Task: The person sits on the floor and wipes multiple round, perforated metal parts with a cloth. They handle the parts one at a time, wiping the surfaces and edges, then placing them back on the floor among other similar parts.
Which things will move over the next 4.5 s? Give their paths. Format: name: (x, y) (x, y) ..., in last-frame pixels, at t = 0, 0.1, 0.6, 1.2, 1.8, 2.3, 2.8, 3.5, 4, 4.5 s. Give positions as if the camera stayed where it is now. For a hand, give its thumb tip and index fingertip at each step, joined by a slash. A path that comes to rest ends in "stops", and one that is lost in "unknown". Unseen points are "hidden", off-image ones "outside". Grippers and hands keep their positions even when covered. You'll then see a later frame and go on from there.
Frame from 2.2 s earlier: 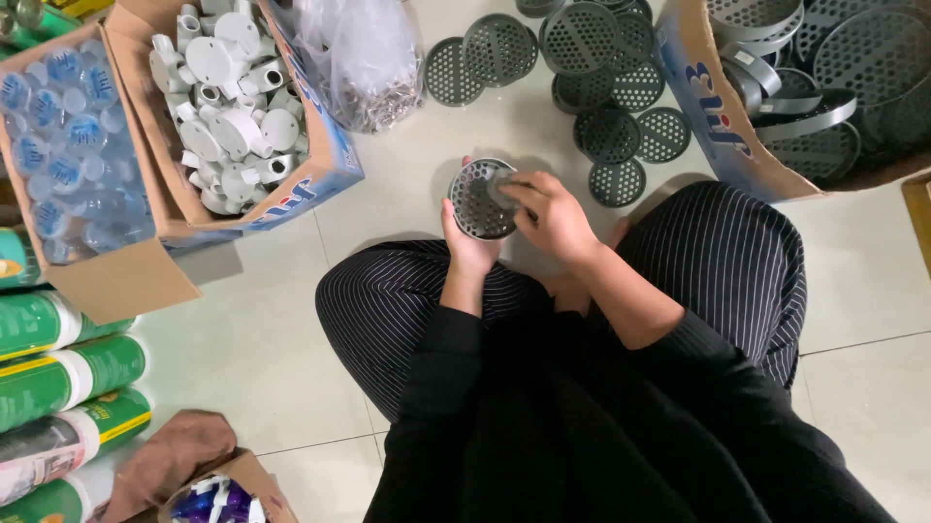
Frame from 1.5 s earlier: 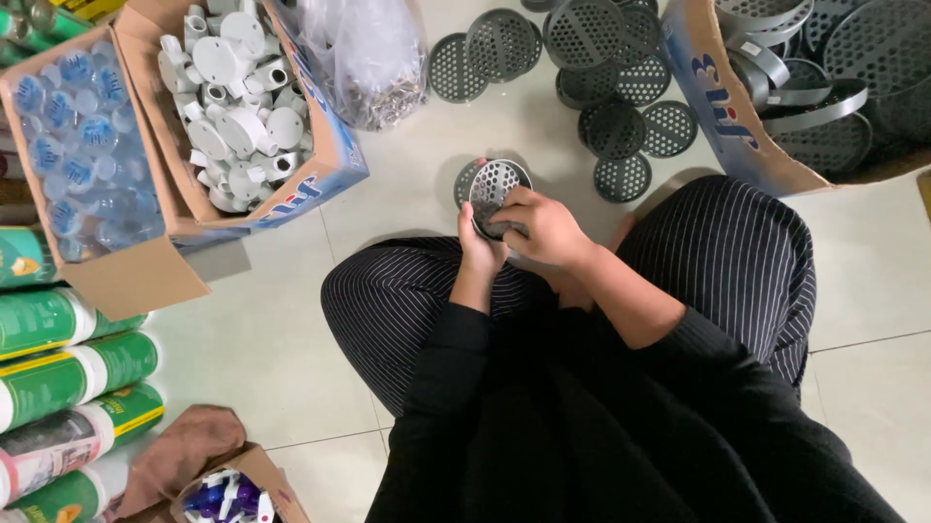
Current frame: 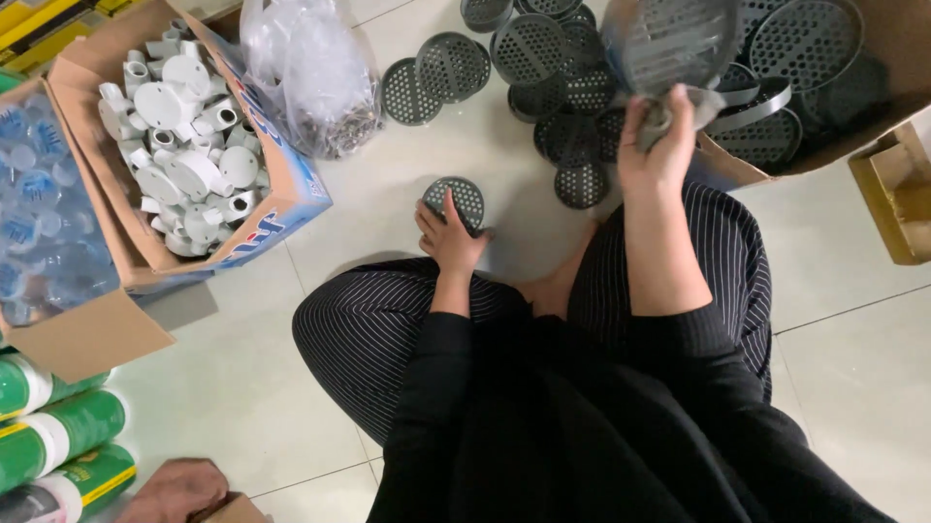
gray wiping cloth: (672, 113) (694, 107) (492, 192) (505, 191) (494, 207) (508, 186) (501, 192) (512, 189) (490, 197) (456, 242)
round perforated metal cover: (672, 36) (751, 32) (786, 30) stops
round perforated metal cover: (454, 206) (453, 206) (467, 197) (482, 222) (475, 226) (480, 217) (469, 220) (468, 196) (471, 217) (487, 214)
left hand: (493, 232)/(445, 190) (493, 229)/(443, 188) (504, 210)/(431, 178) (486, 260)/(477, 200) (492, 224)/(477, 215) (444, 208)/(456, 213) (417, 216)/(439, 220) (411, 216)/(457, 194) (429, 221)/(472, 190) (438, 216)/(475, 198)
right hand: (678, 88)/(679, 86) (725, 94)/(714, 71) (477, 207)/(493, 176) (478, 173)/(496, 177) (484, 213)/(501, 218) (484, 184)/(494, 190) (485, 190)/(497, 206) (504, 161)/(512, 185) (482, 196)/(487, 165) (439, 257)/(430, 207)

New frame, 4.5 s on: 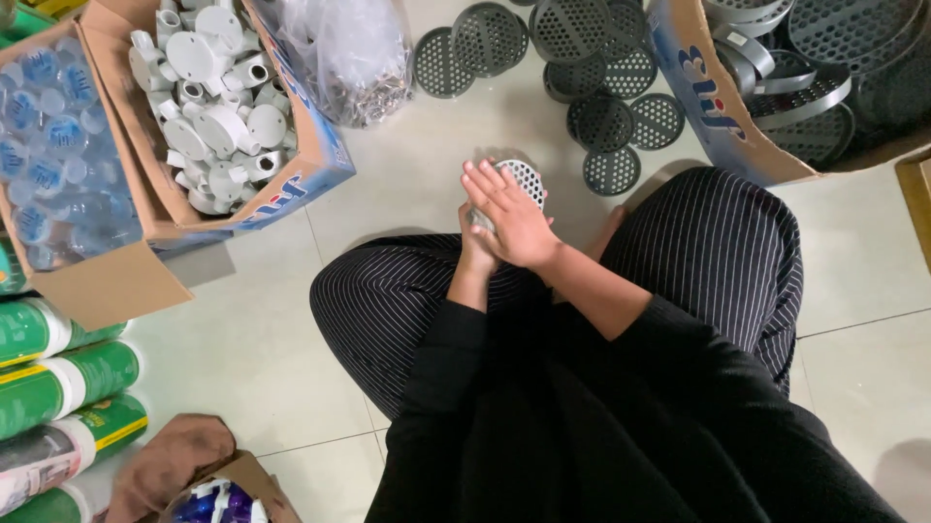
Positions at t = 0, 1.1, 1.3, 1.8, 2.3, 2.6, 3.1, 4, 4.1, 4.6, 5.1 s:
gray wiping cloth: (484, 216) (516, 154) (496, 166) (533, 179) (753, 53) (684, 83) (629, 114) (631, 108) (637, 104) (650, 106) (598, 158)
round perforated metal cover: (514, 193) (494, 194) (492, 196) (469, 185) (786, 25) (843, 30) stops
small perforated metal cover: hidden hidden hidden outside outside outside outside outside outside (560, 50) (540, 194)
round perforated metal cover: (569, 26) (569, 26) (569, 26) (569, 26) (569, 26) (569, 26) (574, 34) (623, 3) (623, 3) (623, 45) (461, 208)
dark perforated metal cover: hidden hidden hidden hidden outside outside outside (557, 127) stops
left hand: (465, 190)/(504, 175) (453, 186)/(496, 172) (455, 182)/(504, 166) (425, 185)/(466, 158) (527, 95)/(543, 99) (609, 54)/(610, 45) outside (603, 48)/(595, 23) (614, 32)/outside (583, 77)/(583, 72) (532, 207)/(533, 209)
right hand: (466, 230)/(461, 178) (527, 177)/(530, 151) (508, 188)/(493, 167) (551, 170)/(534, 149) (791, 15)/(744, 30) (738, 52)/(695, 30) (638, 99)/(632, 102) (638, 87)/(631, 103) (646, 82)/(637, 100) (661, 89)/(646, 103) (625, 137)/(595, 136)

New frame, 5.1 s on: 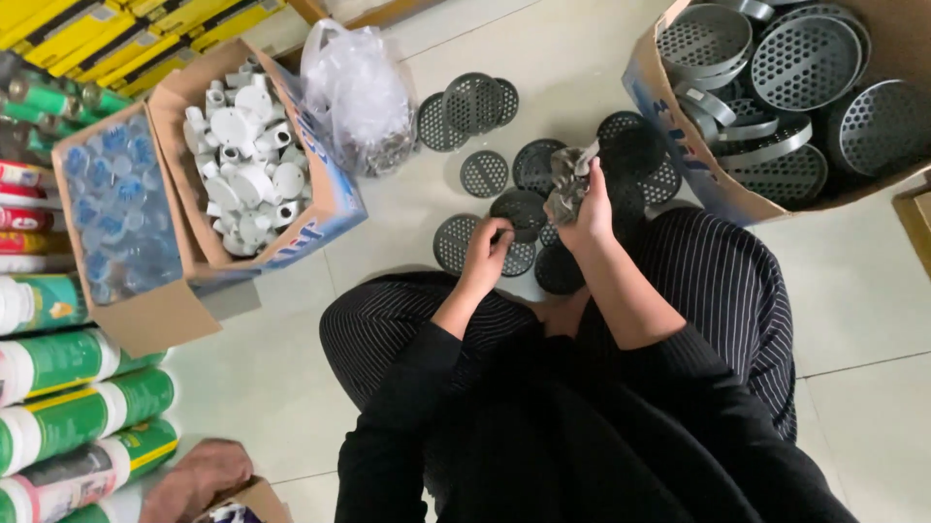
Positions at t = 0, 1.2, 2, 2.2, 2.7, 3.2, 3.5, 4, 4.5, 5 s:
gray wiping cloth: (570, 180) (503, 209) (501, 207) (487, 223) (489, 211) (487, 213) (489, 211) (494, 209) (493, 214) (504, 178)
small perforated metal cover: (518, 215) (493, 236) (479, 219) (467, 223) (471, 219) (469, 214) (466, 225) (469, 224) (471, 211) (468, 213)
left hand: (511, 227)/(512, 229) (492, 227)/(497, 236) (463, 220)/(468, 194) (482, 226)/(463, 207) (487, 217)/(461, 198) (482, 220)/(470, 203) (439, 229)/(492, 211) (437, 225)/(498, 211) (440, 224)/(476, 200) (434, 207)/(467, 196)
right hand: (593, 160)/(568, 159) (512, 209)/(501, 193) (500, 202)/(505, 218) (476, 222)/(490, 226) (479, 211)/(496, 219) (476, 216)/(494, 217) (489, 215)/(496, 216) (496, 210)/(499, 215) (494, 217)/(497, 216) (499, 182)/(501, 180)

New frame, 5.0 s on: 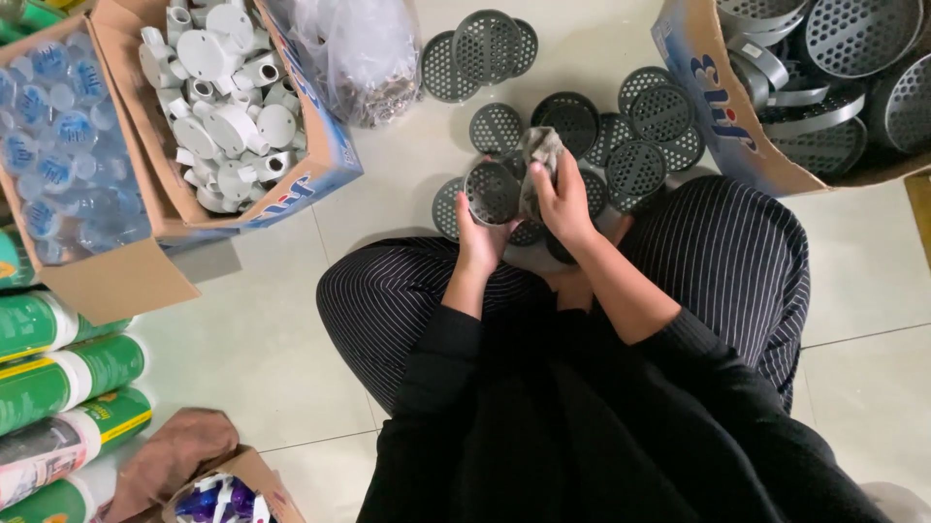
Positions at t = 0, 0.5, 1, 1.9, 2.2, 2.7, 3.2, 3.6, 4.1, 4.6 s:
gray wiping cloth: (540, 157) (503, 226) (502, 228) (527, 213) (511, 185) (520, 179) (531, 169) (771, 96) (662, 100) (605, 119)
small perforated metal cover: (492, 192) (493, 201) (507, 193) (491, 185) (512, 206) (509, 217) (521, 211) (816, 28) (856, 3) (856, 3)
round perforated metal cover: (487, 46) (487, 46) (487, 46) (487, 46) (487, 46) (487, 46) (487, 46) (487, 46) (487, 46) (526, 151)
left hand: (458, 184)/(490, 174) (460, 189)/(484, 174) (467, 186)/(506, 182) (505, 193)/(472, 154) (543, 224)/(487, 157) (529, 244)/(497, 166) (538, 269)/(475, 163) (545, 206)/(531, 164) (530, 114)/(517, 93) (533, 168)/(529, 143)
right hand: (534, 161)/(535, 158) (500, 232)/(482, 219) (510, 224)/(500, 220) (542, 201)/(524, 185) (516, 208)/(516, 165) (503, 194)/(514, 173) (523, 181)/(536, 156) (806, 86)/(784, 45) (676, 80)/(646, 56) (615, 112)/(624, 93)

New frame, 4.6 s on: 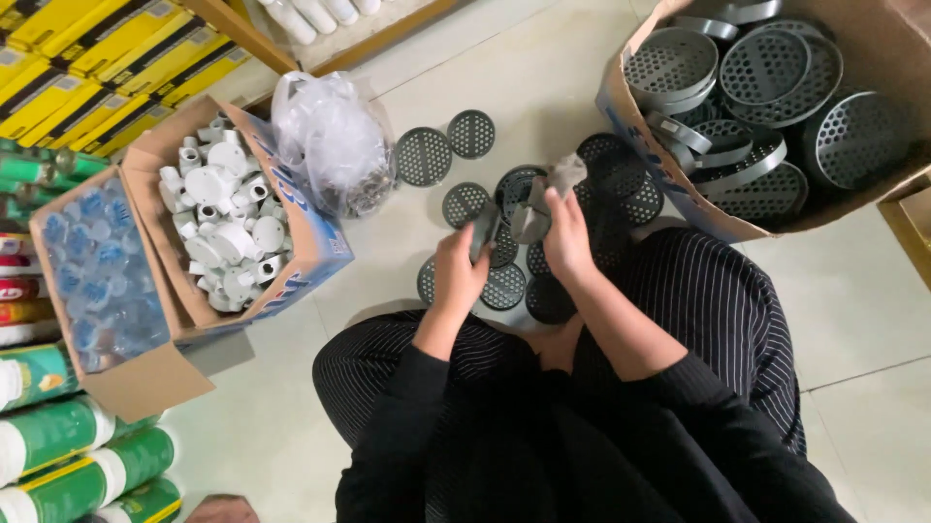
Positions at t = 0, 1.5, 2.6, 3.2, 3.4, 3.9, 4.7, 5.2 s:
gray wiping cloth: (547, 198) (507, 263) (480, 269) (477, 288) (477, 275) (498, 252) (506, 234) (455, 303)
round perforated metal cover: (483, 232) (467, 273) (448, 294) (452, 294) (439, 296) (473, 300) (466, 283) (438, 304)
left hand: (492, 247)/(484, 226) (474, 282)/(432, 256) (405, 280)/(467, 276) (434, 279)/(455, 265) (405, 284)/(452, 257) (450, 286)/(473, 256) (424, 270)/(442, 250) (394, 273)/(449, 249)
right hand: (553, 192)/(562, 172) (500, 248)/(510, 245) (465, 305)/(477, 263) (458, 320)/(474, 272) (457, 309)/(473, 272) (487, 248)/(494, 234) (506, 238)/(500, 244) (444, 317)/(440, 304)

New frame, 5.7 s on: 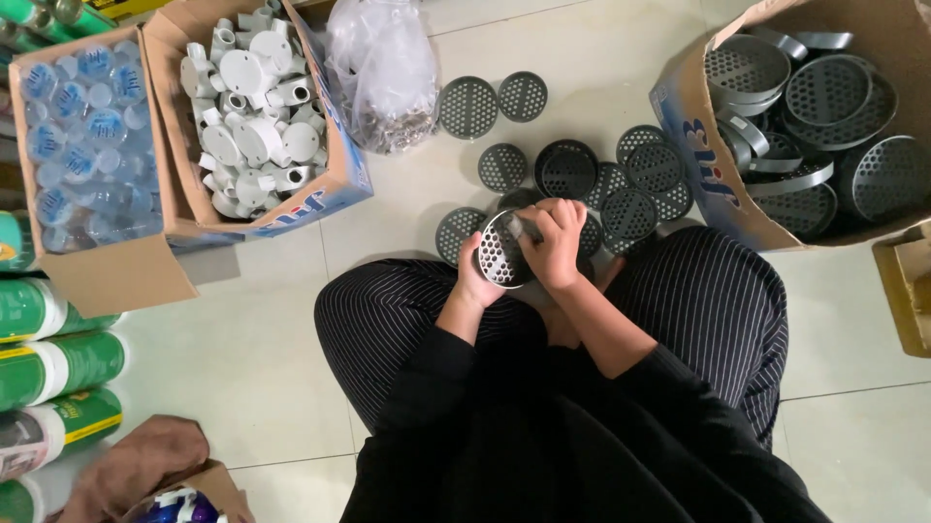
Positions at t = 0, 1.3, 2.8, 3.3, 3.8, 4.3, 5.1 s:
gray wiping cloth: (525, 228) (668, 163) (510, 217) (519, 223) (527, 228) (533, 219) (543, 204)
round perforated metal cover: (508, 248) (837, 86) stops
small perforated metal cover: (522, 96) (522, 96) (495, 240) (532, 233) (506, 251) (488, 244) (538, 252)
left hand: (479, 232)/(512, 222) (539, 167)/(540, 165) (500, 241)/(499, 251) (533, 256)/(527, 245) (491, 245)/(501, 217) (464, 215)/(491, 200) (537, 258)/(529, 219)
right hand: (521, 230)/(518, 216) (684, 128)/(681, 114) (494, 234)/(493, 219) (551, 204)/(538, 220) (521, 214)/(520, 218) (503, 228)/(498, 205) (566, 204)/(555, 195)

